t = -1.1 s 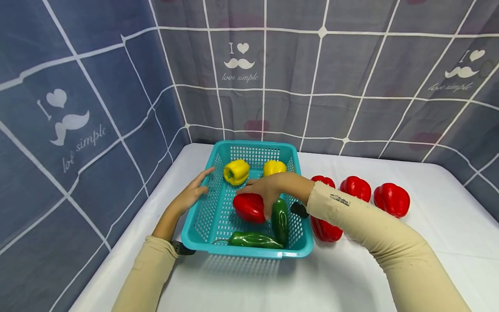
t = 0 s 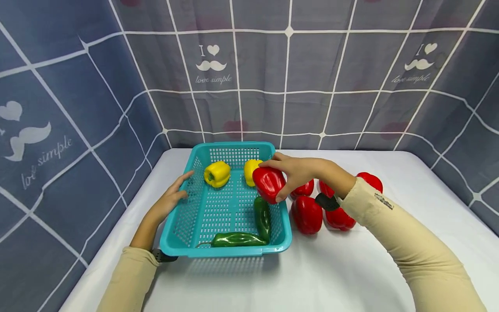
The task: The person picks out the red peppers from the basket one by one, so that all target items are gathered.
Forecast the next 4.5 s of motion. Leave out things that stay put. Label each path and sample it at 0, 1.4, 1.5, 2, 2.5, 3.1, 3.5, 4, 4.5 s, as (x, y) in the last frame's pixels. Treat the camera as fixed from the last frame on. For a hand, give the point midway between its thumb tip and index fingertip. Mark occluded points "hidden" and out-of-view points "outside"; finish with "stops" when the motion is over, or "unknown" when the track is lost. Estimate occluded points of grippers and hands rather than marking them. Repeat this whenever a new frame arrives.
red bell pepper: (269, 184) (343, 189) (345, 190) (369, 195) (380, 209) (374, 216) stops
right hand: (268, 185) (342, 191) (346, 191) (368, 197) (382, 211) (376, 219) stops

